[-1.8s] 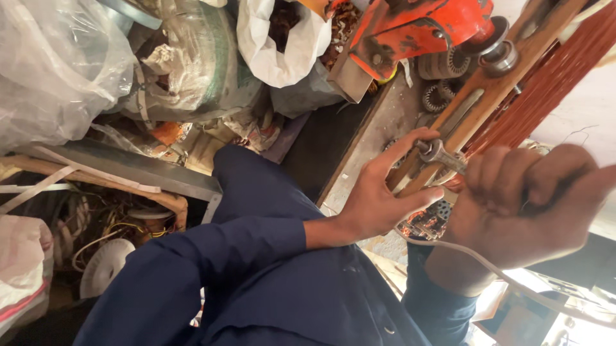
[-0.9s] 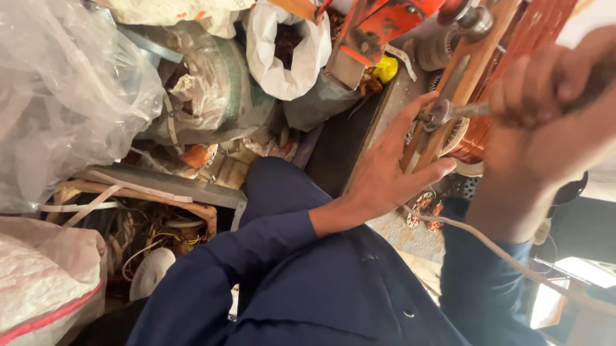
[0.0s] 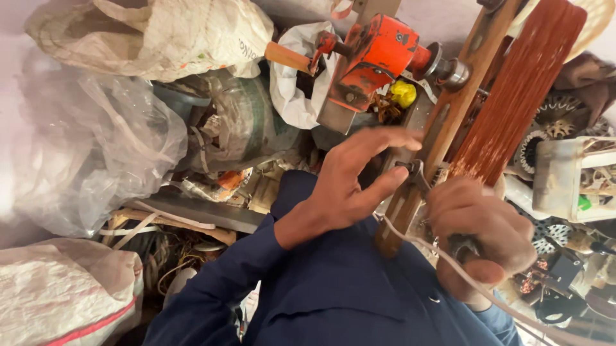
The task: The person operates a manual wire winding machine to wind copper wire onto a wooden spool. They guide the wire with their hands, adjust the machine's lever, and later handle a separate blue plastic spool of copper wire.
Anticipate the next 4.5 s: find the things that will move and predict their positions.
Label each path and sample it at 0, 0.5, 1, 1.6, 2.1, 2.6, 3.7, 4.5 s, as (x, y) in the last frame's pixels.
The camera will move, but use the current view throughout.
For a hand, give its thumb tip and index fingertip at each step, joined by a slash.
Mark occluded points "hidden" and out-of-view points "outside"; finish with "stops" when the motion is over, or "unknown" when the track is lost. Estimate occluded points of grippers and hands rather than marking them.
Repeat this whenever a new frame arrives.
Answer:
steel open-end wrench: (427, 189) (425, 223) (424, 183) (427, 181) (430, 179) (391, 199) hidden hidden
left hand: (408, 180)/(415, 154) (423, 308)/(422, 239) (434, 271)/(416, 246) (483, 156)/(438, 180) (369, 182)/(373, 200) (349, 292)/(366, 255) (487, 100)/(462, 103) (390, 163)/(389, 143)
right hand: (498, 277)/(444, 220) outside/(569, 166) (535, 134)/(486, 153) (535, 152)/(481, 169) (524, 149)/(472, 167) (522, 143)/(472, 162) (513, 135)/(469, 155) (527, 121)/(486, 149)

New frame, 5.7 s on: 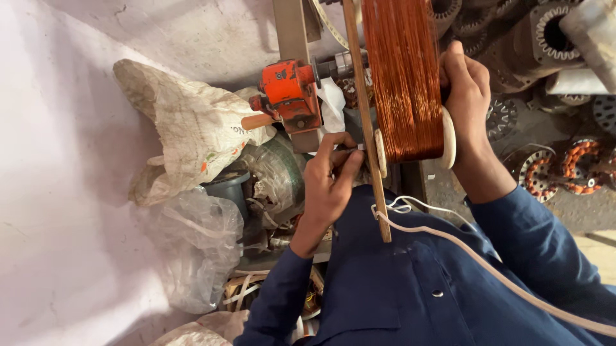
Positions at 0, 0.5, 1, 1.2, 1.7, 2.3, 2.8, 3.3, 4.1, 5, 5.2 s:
copper wire coil bundle: (402, 69) (402, 69) (402, 69) (402, 69) (402, 69) (402, 69) (401, 54) (399, 41) (376, 26) (397, 25) (406, 20)
white plastic spool: (414, 142) (414, 142) (414, 142) (414, 142) (414, 142) (415, 139) (412, 104) (408, 86) (396, 93) (411, 91) (411, 91)
left hand: (354, 150)/(349, 152) (354, 148)/(353, 142) (354, 139)/(358, 140) (353, 139)/(353, 152) (404, 140)/(401, 136) (483, 186)/(482, 177) (350, 144)/(360, 150) (382, 132)/(350, 96) (386, 131)/(347, 90) (377, 117)/(349, 83) (398, 123)/(351, 84)
right hand: (457, 38)/(438, 82) (455, 42)/(437, 79) (450, 45)/(417, 69) (450, 46)/(417, 69) (452, 55)/(430, 81) (507, 120)/(431, 111) (511, 76)/(439, 74) (477, 32)/(417, 40) (362, 70)/(395, 69) (436, 39)/(431, 67) (453, 33)/(453, 65)

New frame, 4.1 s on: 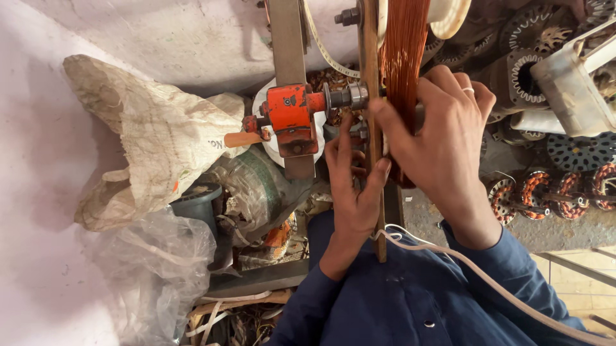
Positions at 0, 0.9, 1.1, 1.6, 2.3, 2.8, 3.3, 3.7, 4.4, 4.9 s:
copper wire coil bundle: (404, 67) (438, 73) (448, 70) (449, 72) (444, 68) (448, 68) (447, 69) (443, 68) (452, 53) (470, 25)
white plastic spool: (404, 130) (419, 130) (419, 130) (419, 130) (419, 130) (417, 131) (416, 134) (409, 139) (416, 132) (416, 132)
slotted wooden bar: (372, 96) (375, 99) (376, 99) (377, 102) (376, 99) (369, 102) (364, 107) (361, 110) (367, 101) (367, 101)
left hand: (387, 163)/(347, 118) (383, 151)/(350, 111) (402, 159)/(353, 113) (396, 158)/(356, 118) (359, 109)/(383, 112) (356, 117)/(376, 111) (338, 125)/(350, 129) (367, 158)/(380, 157) (429, 180)/(455, 177) (371, 222)/(368, 199)
right hand: (372, 103)/(402, 105) (453, 84)/(441, 108) (470, 80)/(461, 109) (476, 84)/(472, 113) (472, 83)/(469, 108) (466, 84)/(465, 110) (463, 85)/(464, 113) (459, 89)/(456, 110) (478, 72)/(472, 100) outside/(479, 5)

